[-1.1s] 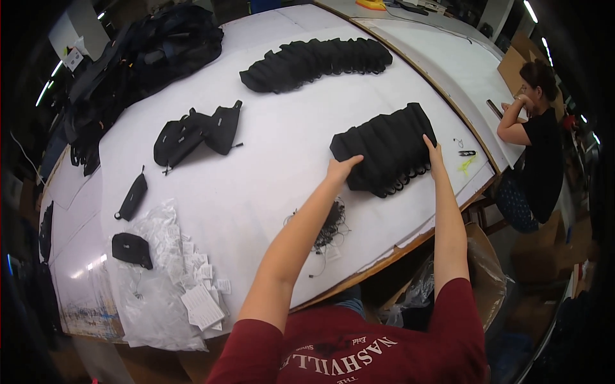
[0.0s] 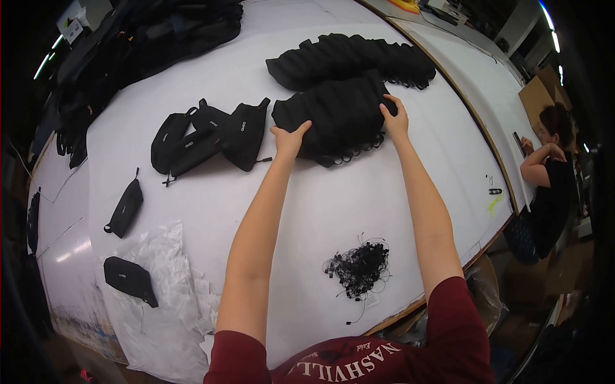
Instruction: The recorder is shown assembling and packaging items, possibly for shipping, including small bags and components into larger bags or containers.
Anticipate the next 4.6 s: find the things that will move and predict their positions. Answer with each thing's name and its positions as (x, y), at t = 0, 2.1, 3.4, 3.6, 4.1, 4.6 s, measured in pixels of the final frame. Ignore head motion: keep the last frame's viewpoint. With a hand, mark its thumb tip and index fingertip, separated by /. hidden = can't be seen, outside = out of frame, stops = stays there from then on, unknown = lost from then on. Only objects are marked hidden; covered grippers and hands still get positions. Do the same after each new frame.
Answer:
bunch of black pouches: hidden hidden (439, 304) (444, 307) (464, 329) (512, 260)
left hand: (309, 122)/(276, 128) outside (447, 261)/(452, 241) (447, 262)/(452, 242) (455, 267)/(465, 253) (465, 322)/(460, 288)
right hand: (378, 104)/(383, 95) (368, 370)/(364, 370) (445, 292)/(436, 286) (445, 297)/(440, 292) (475, 332)/(473, 326) (532, 264)/(533, 251)

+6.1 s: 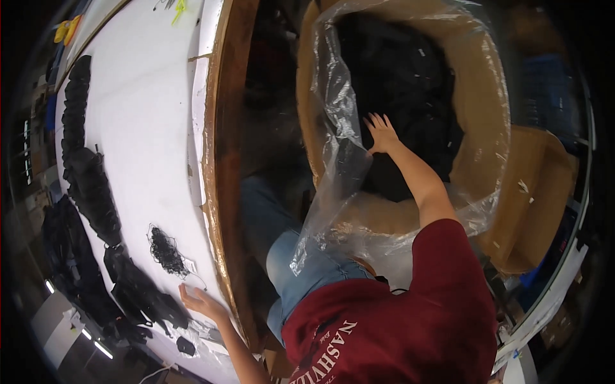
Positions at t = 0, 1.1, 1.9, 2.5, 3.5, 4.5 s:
bunch of black pouches: hidden (394, 135) (430, 101) (92, 161) (149, 306) (149, 306)
thin black tag string: hidden hidden hidden hidden (165, 258) (121, 293)
left hand: (196, 288)/(183, 285) (193, 293)/(182, 291) (197, 282)/(185, 279) (273, 302)/(274, 295) (292, 273)/(295, 261) (226, 343)/(219, 349)
right hand: (369, 157)/(369, 118) (372, 158)/(376, 138) (438, 107)/(451, 104) (56, 73)/(75, 74) (161, 258)/(163, 251) (119, 291)/(116, 292)

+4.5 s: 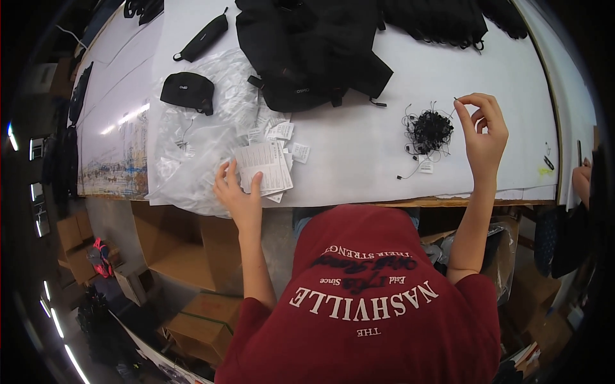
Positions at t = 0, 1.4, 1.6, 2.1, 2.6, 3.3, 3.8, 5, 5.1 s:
thin black tag string: (457, 100) (384, 137) (432, 142) (469, 134) (386, 159) (351, 172) (359, 170) (352, 170) (350, 167)
folded black and white hang tag: (262, 168) (260, 171) (260, 171) (260, 171) (260, 167) (335, 179) (340, 178) (349, 186) (347, 183)
left hand: (259, 175)/(234, 164) (351, 149)/(355, 148) (356, 155)/(360, 154) (274, 153)/(263, 137) (261, 178)/(232, 168) (328, 178)/(331, 162) (342, 176)/(340, 162) (343, 170)/(347, 168) (345, 168)/(345, 167)
right hand: (467, 106)/(471, 104) (386, 142)/(389, 140) (437, 144)/(437, 145) (469, 141)/(468, 139) (388, 161)/(388, 162) (351, 178)/(355, 175) (356, 171)/(359, 167) stops

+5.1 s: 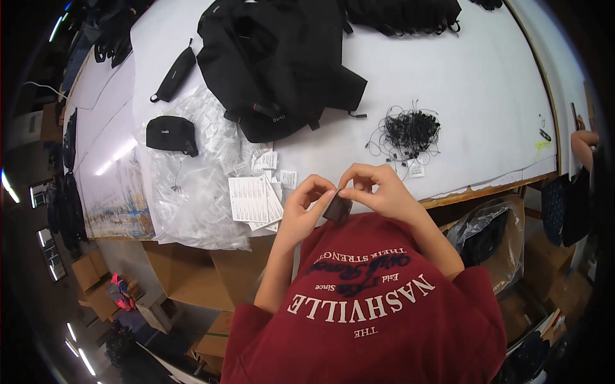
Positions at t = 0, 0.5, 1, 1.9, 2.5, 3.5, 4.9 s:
thin black tag string: (337, 190) (340, 165) (325, 167) (345, 158) (337, 176) (342, 186) (403, 138)
folded black and white hang tag: (336, 207) (348, 190) (350, 153) (350, 150) (346, 168) (351, 183) (399, 131)
black zippered pouch: hidden (250, 98) (271, 132) (275, 143) (275, 143) (275, 143) (311, 143)
left hand: (332, 192)/(333, 190) (277, 113)/(276, 117) (310, 176)/(313, 165) (320, 176)/(320, 172) (338, 179)/(336, 173) (341, 186)/(334, 180) (292, 149)/(290, 138)
right hand: (344, 193)/(348, 191) (340, 181)/(342, 182) (331, 175)/(330, 169) (369, 155)/(373, 148) (352, 162)/(353, 168) (345, 185)/(354, 185) (426, 128)/(426, 140)

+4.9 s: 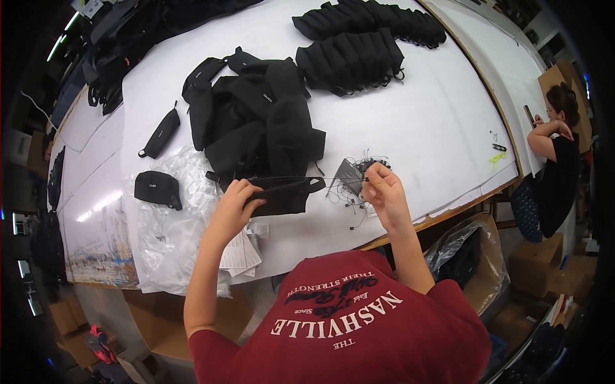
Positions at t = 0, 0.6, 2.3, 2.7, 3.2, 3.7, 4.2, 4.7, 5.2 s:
thin black tag string: (351, 181) (366, 183) hidden (346, 199) (374, 202) hidden hidden hidden hidden
folded black and white hang tag: (348, 177) (358, 171) hidden (377, 202) (385, 165) (366, 172) hidden hidden hidden
black zippered pouch: (277, 195) (301, 217) (310, 236) (286, 239) (329, 237) (325, 237) (316, 243) (316, 230) (297, 205)
left hand: (262, 202)/(260, 192) (289, 224)/(281, 214) (301, 250)/(293, 247) (273, 243)/(268, 240) (316, 255)/(310, 246) (311, 254)/(307, 245) (316, 254)/(315, 245) (266, 222)/(264, 215) (285, 218)/(262, 198)
right hand: (369, 170)/(371, 180) (389, 164)/(390, 175) (341, 213)/(331, 191) (373, 213)/(368, 190) (395, 156)/(379, 170) (375, 162)/(373, 175) (338, 252)/(345, 240) (343, 242)/(347, 233) (324, 227)/(331, 219)

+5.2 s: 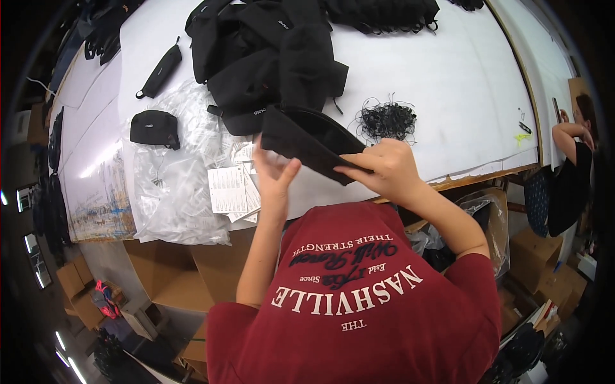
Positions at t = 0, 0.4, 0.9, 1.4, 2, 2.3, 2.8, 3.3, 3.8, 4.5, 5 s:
black zippered pouch: (312, 142) (289, 138) (310, 139) (324, 158) (324, 174) (320, 170) (282, 147) (292, 133) (329, 172) (322, 176) (418, 82)
left hand: (296, 157)/(271, 133) (289, 146)/(297, 136) (309, 150)/(303, 134) (331, 167)/(328, 153) (303, 127)/(317, 106) (308, 109)/(316, 114) (242, 79)/(263, 86) (230, 97)/(248, 91) (300, 184)/(284, 162) (294, 175)/(293, 176) (228, 178)/(227, 168)
right hand: (341, 172)/(349, 162) (320, 164)/(338, 158) (357, 139)/(342, 147) (356, 117)/(362, 115) (348, 131)/(350, 126) (334, 140)/(339, 134) (319, 206)/(321, 197) (351, 169)/(354, 122) (369, 158)/(365, 141) (347, 163)/(346, 158) (444, 98)/(444, 92)

